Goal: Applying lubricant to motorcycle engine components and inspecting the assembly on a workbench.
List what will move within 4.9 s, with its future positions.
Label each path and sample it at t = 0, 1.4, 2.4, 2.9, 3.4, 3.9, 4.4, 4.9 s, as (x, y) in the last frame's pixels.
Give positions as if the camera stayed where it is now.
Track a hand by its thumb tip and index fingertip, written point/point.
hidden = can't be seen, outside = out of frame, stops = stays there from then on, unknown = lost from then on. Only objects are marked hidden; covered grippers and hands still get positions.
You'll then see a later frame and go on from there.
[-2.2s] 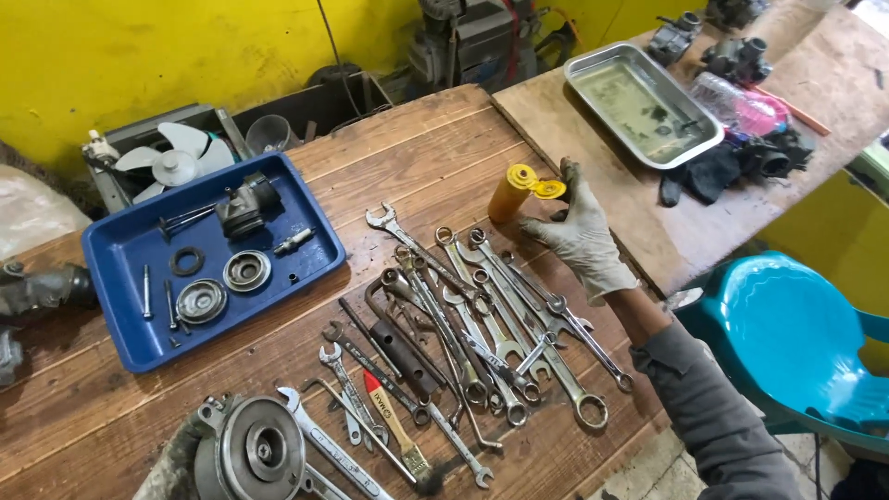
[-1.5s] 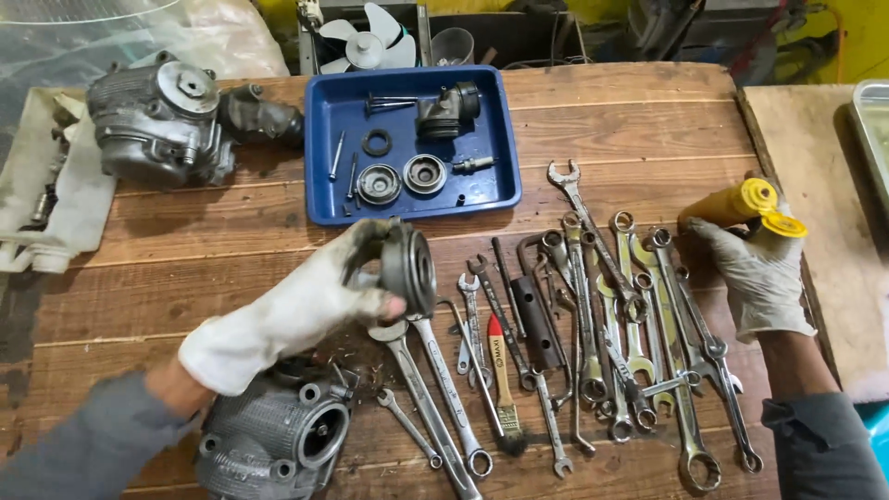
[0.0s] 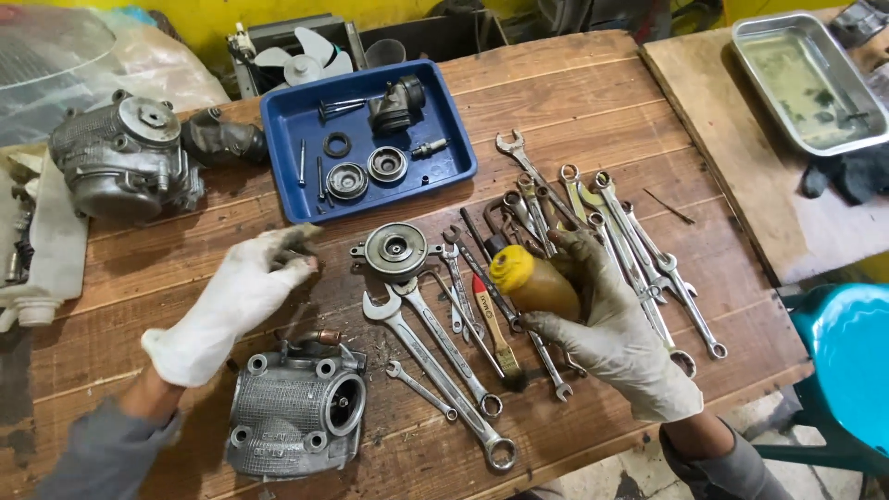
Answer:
yellow flip-cap lubricant bottle: (536, 285) (495, 389) (495, 359) (489, 358) (480, 341) (457, 339) stops
left hand: (313, 264)/(323, 232) (350, 338)/(415, 330) (482, 398)/(474, 341) (490, 407)/(483, 337) (472, 363)/(468, 326) (457, 338)/(452, 296) (446, 333)/(442, 290) (446, 334)/(448, 299)
right hand: (530, 321)/(549, 236) (523, 441)/(523, 425) (478, 398)/(491, 314) (481, 408)/(478, 308) (459, 375)/(476, 307) (434, 345)/(437, 297) (437, 351)/(433, 301) (450, 340)/(430, 303)

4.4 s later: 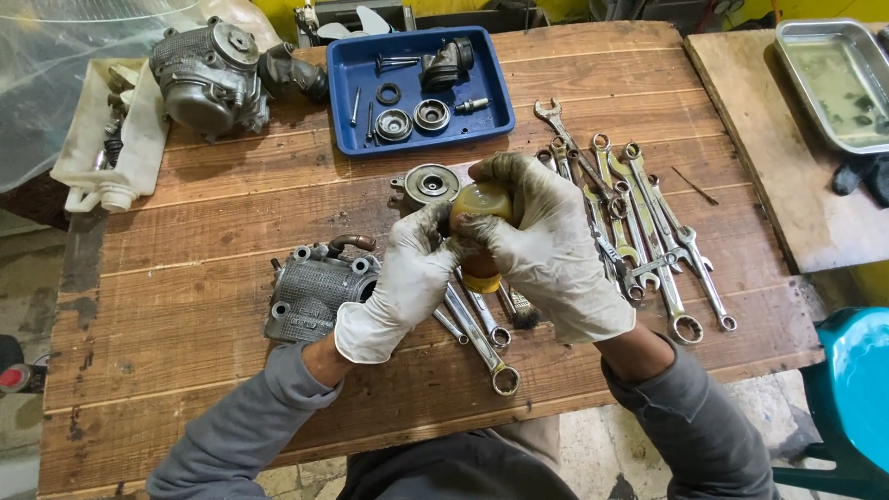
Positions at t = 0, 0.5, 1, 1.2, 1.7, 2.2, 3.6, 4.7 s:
yellow flip-cap lubricant bottle: (481, 232) (479, 234) (475, 236) (475, 236) (479, 238) (480, 238) (521, 215) (563, 294)
left hand: (472, 236)/(472, 202) (472, 234)/(478, 204) (469, 233)/(467, 203) (471, 236)/(469, 210) (462, 236)/(455, 211) (461, 234)/(463, 209) (477, 268)/(463, 241) (524, 292)/(525, 223)
right hand: (467, 221)/(469, 180) (479, 215)/(466, 182) (467, 230)/(467, 160) (468, 250)/(483, 159) (465, 242)/(484, 175) (464, 240)/(479, 182) (513, 192)/(537, 150) (523, 238)/(515, 265)

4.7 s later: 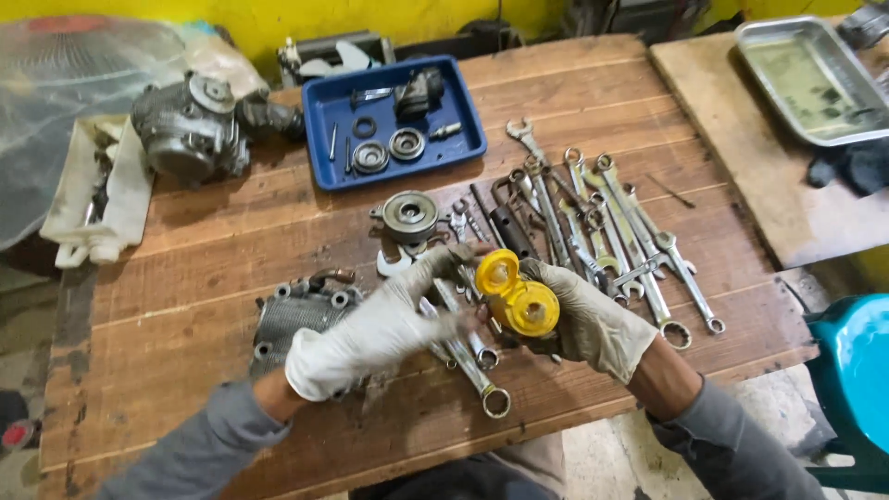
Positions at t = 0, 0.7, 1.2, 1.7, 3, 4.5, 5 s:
yellow flip-cap lubricant bottle: (532, 314) (612, 203) (635, 182) (650, 174) (642, 108) (569, 105) (569, 105)
round metal engine cover: (410, 217) (410, 217) (410, 217) (410, 217) (410, 217) (406, 211) (374, 181)
left hand: (488, 316)/(487, 248) (612, 229)/(597, 198) (639, 217)/(623, 187) (650, 208)/(636, 172) (649, 131)/(642, 103) (351, 211)/(351, 192) (340, 188)/(357, 158)
right hand: (487, 262)/(484, 288) (645, 221)/(636, 151) (667, 225)/(651, 183) (674, 219)/(656, 178) (699, 242)/(713, 205) (389, 243)/(394, 152) (328, 219)/(408, 82)

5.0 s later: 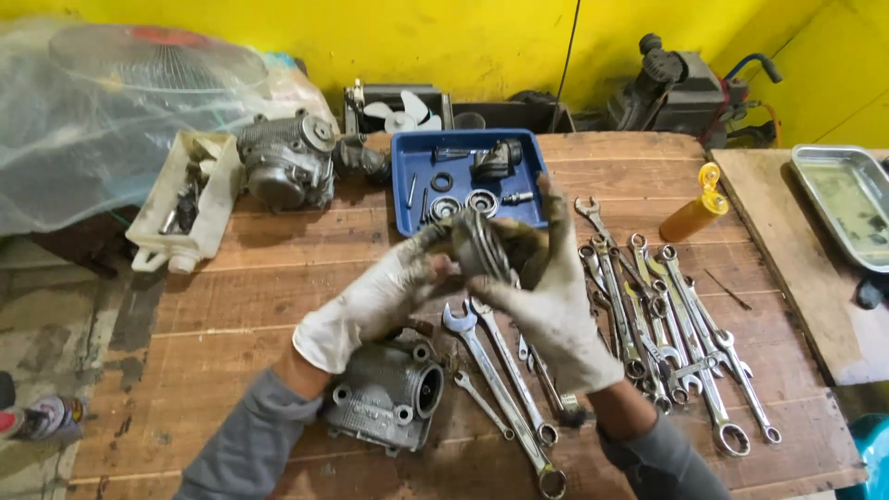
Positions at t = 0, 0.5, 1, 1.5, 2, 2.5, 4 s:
round metal engine cover: (479, 250) (471, 295) (475, 310) (473, 314) (475, 321) (467, 313) (479, 325)
left hand: (465, 259)/(468, 227) (474, 310)/(476, 270) (478, 320)/(484, 282) (473, 315)/(484, 281) (475, 312)/(493, 287) (468, 293)/(484, 294) (472, 321)/(491, 283)
right hand: (463, 292)/(548, 175) (516, 340)/(543, 252) (522, 326)/(504, 295) (525, 323)/(514, 310) (510, 310)/(500, 299) (484, 373)/(491, 362) (509, 393)/(528, 379)

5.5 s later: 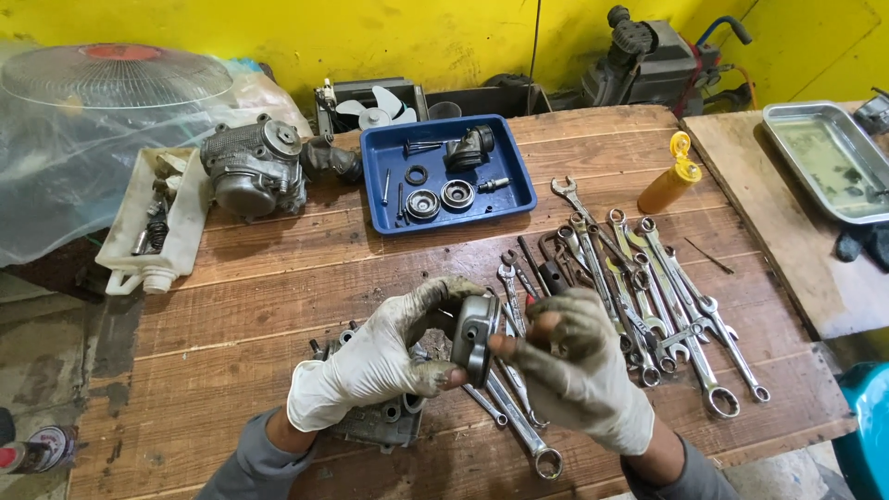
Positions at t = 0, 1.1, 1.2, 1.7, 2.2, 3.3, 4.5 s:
round metal engine cover: (476, 337) (466, 319) (470, 324) (477, 347) (483, 353) (488, 355) (475, 350)
left hand: (471, 377)/(481, 297) (459, 371)/(459, 274) (467, 379)/(464, 276) (479, 384)/(474, 294) (481, 403)/(482, 306) (478, 416)/(478, 307) (478, 388)/(457, 357)
right hand: (523, 335)/(507, 342) (532, 391)/(553, 377) (548, 359)/(576, 359) (505, 313)/(532, 300) (507, 332)/(504, 318) (525, 297)/(539, 286) (513, 332)/(517, 295)

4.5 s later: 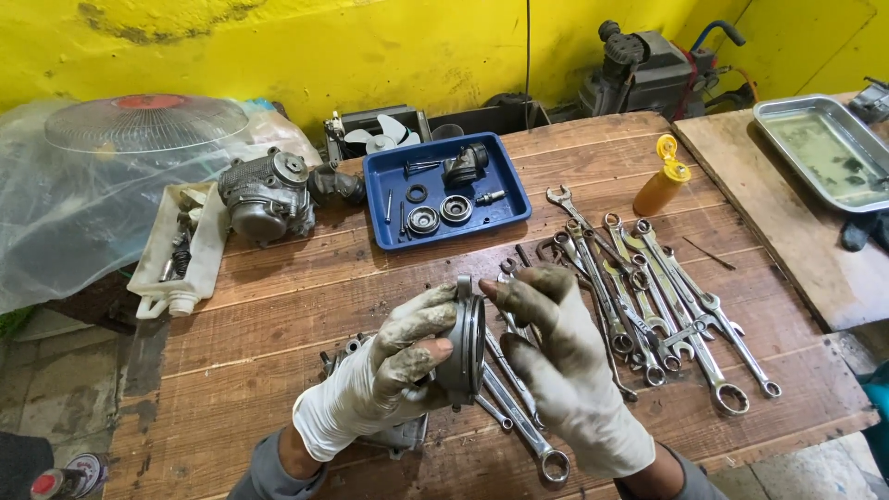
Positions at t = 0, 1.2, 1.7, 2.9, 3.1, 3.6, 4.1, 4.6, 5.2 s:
round metal engine cover: (463, 342) (465, 350) (445, 319) (431, 296) (416, 285) (422, 294) (423, 292) (428, 300) (449, 325)
left hand: (470, 380)/(441, 345) (474, 395)/(446, 345) (458, 371)/(412, 314) (427, 343)/(395, 266) (402, 317)/(394, 259) (401, 311)/(423, 272) (392, 298)/(425, 276) (431, 322)/(421, 274) (436, 363)/(434, 284)
right hand: (497, 324)/(499, 290) (504, 335)/(492, 297) (504, 381)/(478, 324) (484, 365)/(484, 307) (471, 379)/(472, 322) (512, 341)/(477, 297) (508, 348)/(480, 295) (492, 328)/(447, 309) (493, 293)/(460, 274)

